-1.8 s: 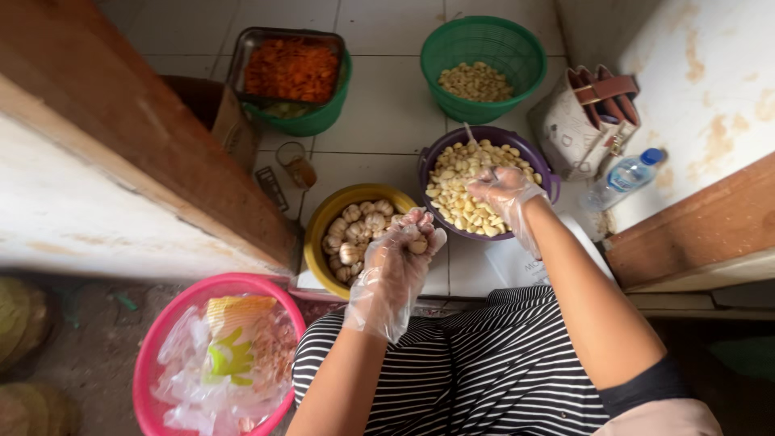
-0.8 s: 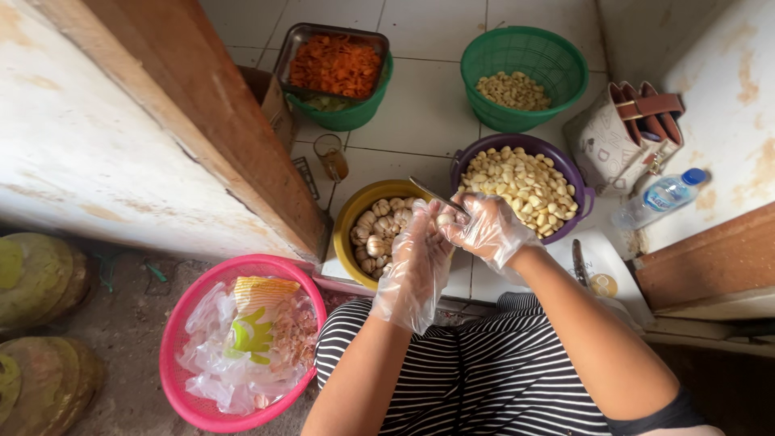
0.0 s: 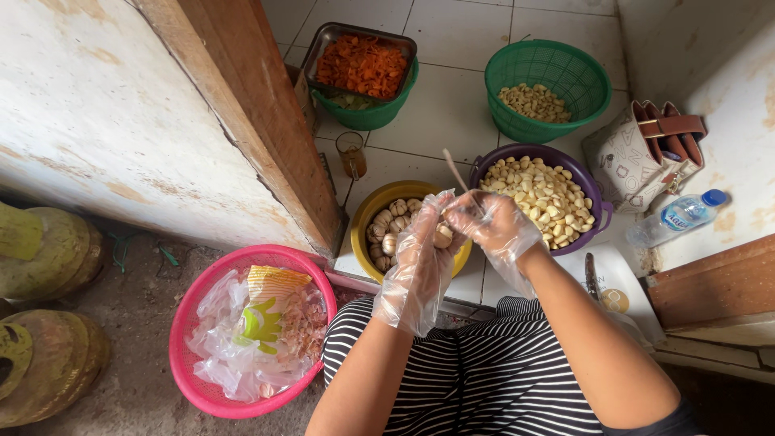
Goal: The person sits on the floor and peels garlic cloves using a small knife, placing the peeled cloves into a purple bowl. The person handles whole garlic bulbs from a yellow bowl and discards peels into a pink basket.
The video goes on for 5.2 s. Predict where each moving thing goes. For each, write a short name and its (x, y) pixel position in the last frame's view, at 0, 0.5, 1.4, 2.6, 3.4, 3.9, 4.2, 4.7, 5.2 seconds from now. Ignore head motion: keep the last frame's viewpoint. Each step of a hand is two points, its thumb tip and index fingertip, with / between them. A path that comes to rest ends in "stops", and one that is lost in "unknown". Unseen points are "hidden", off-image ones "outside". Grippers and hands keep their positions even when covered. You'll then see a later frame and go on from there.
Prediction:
small knife: (465, 187) (466, 181) (438, 209) (433, 202) (474, 198) (492, 229) (489, 221) (495, 206) (504, 199)
handful of garlic cloves: (443, 230) (447, 225) (437, 221) (446, 221) (483, 228) (501, 233) (501, 228) (503, 221) (509, 219)
left hand: (429, 208)/(448, 203) (445, 216)/(445, 217) (433, 217)/(436, 211) (436, 217)/(443, 218) (482, 241)/(479, 223) (502, 242)/(502, 229) (495, 236)/(489, 222) (503, 225)/(508, 206) (500, 223)/(510, 219)
right hand: (452, 214)/(454, 212) (455, 213)/(455, 200) (457, 223)/(442, 205) (462, 220)/(457, 225) (509, 223)/(493, 212) (513, 249)/(494, 230) (519, 229)/(500, 224) (527, 235)/(506, 225) (532, 230)/(508, 218)

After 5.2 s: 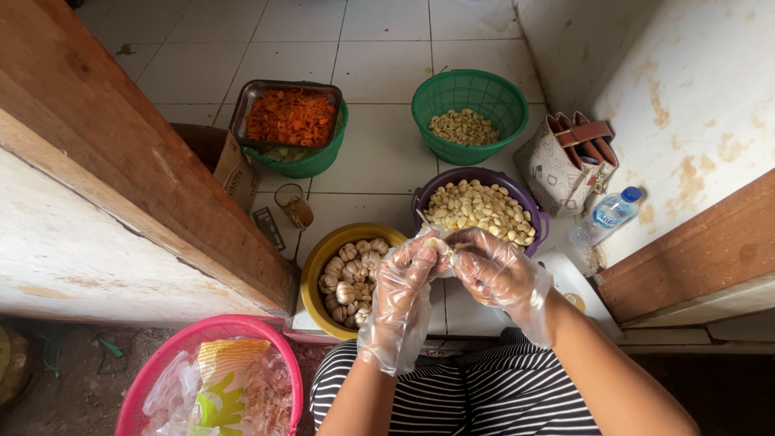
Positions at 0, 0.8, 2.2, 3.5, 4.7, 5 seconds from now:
handful of garlic cloves: (440, 246) (438, 247) (423, 244) (412, 249) (443, 256) (445, 249)
left hand: (430, 252)/(441, 245) (436, 256)/(433, 248) (413, 248)/(421, 236) (405, 248)/(415, 245) (428, 231)/(439, 227) (428, 229)/(445, 227)
right hand: (460, 253)/(440, 244) (456, 261)/(442, 242) (452, 260)/(436, 250) (464, 254)/(452, 236) (458, 255)/(447, 233) (464, 250)/(454, 220)

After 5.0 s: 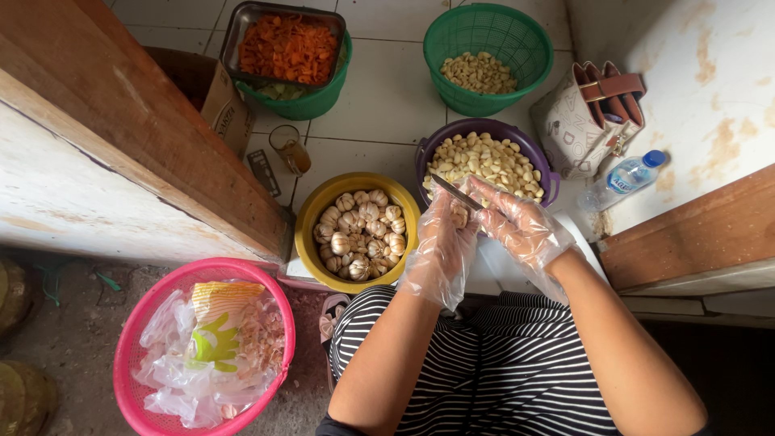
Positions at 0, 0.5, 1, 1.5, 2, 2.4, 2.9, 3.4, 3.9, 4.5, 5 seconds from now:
small knife: (463, 196) (468, 206) (484, 165) (482, 195) (494, 183) (498, 176) (490, 177) (478, 186) (475, 192) (471, 193) (465, 199)
handful of garlic cloves: (459, 213) (455, 212) (462, 214) (462, 215) (464, 214) (467, 198) (462, 200) (460, 207) (468, 217) (465, 217) (458, 226)
left hand: (442, 191)/(460, 190) (434, 189)/(454, 188) (439, 191)/(461, 190) (439, 196)/(468, 179) (444, 197)/(470, 194) (459, 199)/(464, 186) (450, 192)/(454, 196) (448, 200)/(448, 205) (468, 212)/(470, 206) (459, 210)/(463, 216) (457, 216)/(454, 223)
right hand: (481, 216)/(472, 184) (489, 228)/(475, 203) (492, 209)/(489, 195) (481, 220)/(483, 202) (486, 206)/(487, 199) (490, 197)/(487, 190) (480, 200)/(482, 192) (474, 203)/(479, 196) (478, 207)/(488, 189) (473, 207)/(480, 194) (468, 213)/(476, 203)

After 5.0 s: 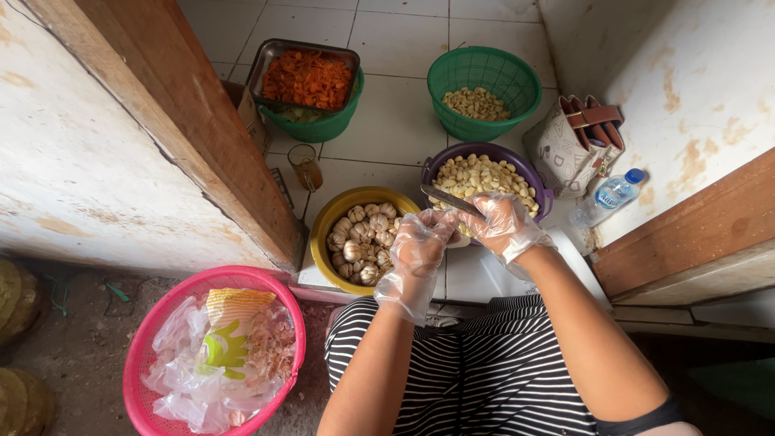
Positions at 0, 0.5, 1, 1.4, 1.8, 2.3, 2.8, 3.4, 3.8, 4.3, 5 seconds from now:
small knife: (460, 203) (445, 202) (419, 201) (404, 190) (390, 186) (396, 186) (393, 189) (367, 174) (269, 252) (225, 287) (267, 275)
handful of garlic cloves: (454, 228) (441, 225) (419, 226) (409, 208) (401, 202) hidden hidden hidden (207, 360) (215, 374) (299, 262)
left hand: (454, 216)/(450, 224) (447, 217)/(445, 229) (422, 213)/(420, 216) (410, 206)/(407, 204) (404, 196)/(403, 197) (410, 188)/(408, 183) (402, 196)/(405, 194) (365, 201)/(372, 200) (193, 355)/(195, 346) (202, 370)/(204, 358) (256, 301)/(264, 297)
right hand: (463, 216)/(470, 208) (453, 214)/(458, 204) (425, 212)/(431, 205) (415, 202)/(414, 197) (406, 197)/(400, 188) (403, 200)/(403, 195) (398, 199)/(403, 197) (380, 202)/(381, 206) (279, 261)/(286, 249) (244, 305)/(243, 292) (271, 285)/(264, 272)

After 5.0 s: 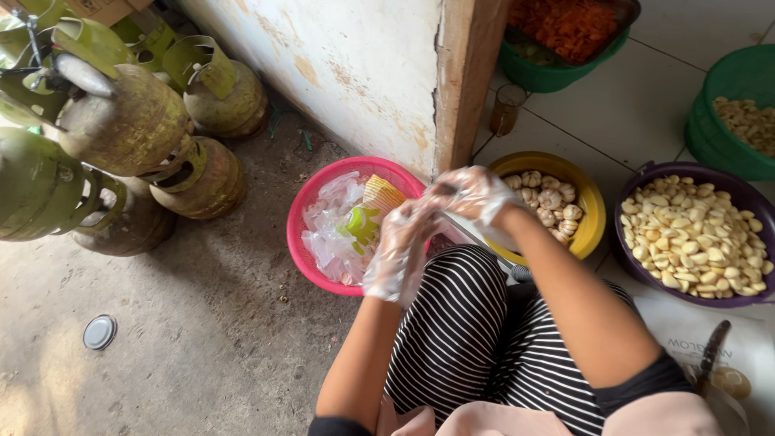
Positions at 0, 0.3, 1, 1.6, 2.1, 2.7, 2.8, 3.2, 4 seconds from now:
small knife: (434, 191) (544, 139) (774, 215) (630, 175) (632, 163) (608, 144) (598, 144) (585, 147) (629, 163)
handful of garlic cloves: (472, 197) (525, 176) (629, 218) (569, 165) (554, 173) (561, 174) (558, 176) (560, 175) (600, 186)
left hand: (426, 208)/(430, 208) (530, 168)/(529, 176) (621, 211)/(618, 197) (557, 160)/(563, 169) (554, 179)/(556, 156) (562, 177)/(561, 171) (563, 175)/(567, 169) (571, 179)/(578, 165) (602, 185)/(605, 181)
right hand: (433, 202)/(432, 188) (536, 180)/(541, 170) (723, 223)/(724, 217) (620, 166)/(592, 179) (612, 153)/(599, 158) (564, 173)/(568, 163) (558, 176)/(562, 174) (564, 172)/(577, 166) (593, 192)/(591, 189)

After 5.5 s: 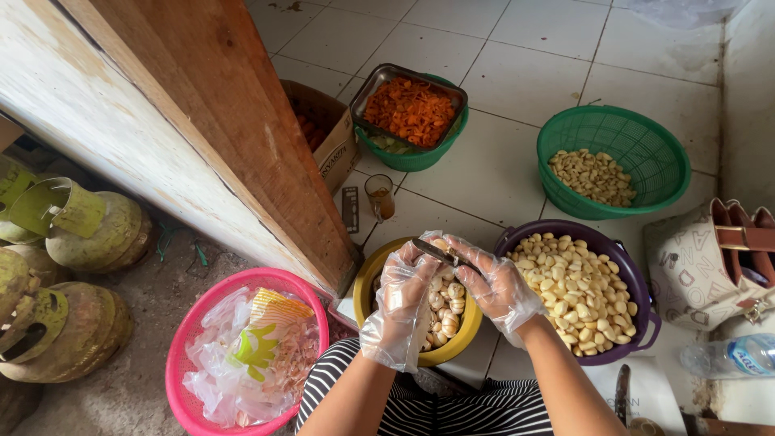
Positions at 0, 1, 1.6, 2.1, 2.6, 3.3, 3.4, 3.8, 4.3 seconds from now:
small knife: (446, 256) (439, 263) (433, 256) (426, 256) (453, 252) (469, 258) (452, 253) (333, 269) hidden
handful of garlic cloves: (438, 248) (438, 266) (436, 270) (429, 271) (456, 276) (458, 287) (449, 280) (335, 302) (210, 308)
left hand: (435, 256)/(441, 241) (436, 270)/(444, 258) (426, 277)/(428, 264) (412, 282)/(422, 268) (446, 289)/(456, 277) (444, 285)/(452, 274) (437, 298)/(445, 281) (330, 316)/(346, 294) (200, 320)/(220, 302)
right hand: (459, 271)/(449, 240) (452, 279)/(447, 256) (445, 273)/(447, 264) (441, 273)/(442, 266) (467, 275)/(471, 274) (481, 284)/(486, 282) (467, 278)/(469, 281) (353, 293)/(355, 303) (291, 268)/(291, 276)

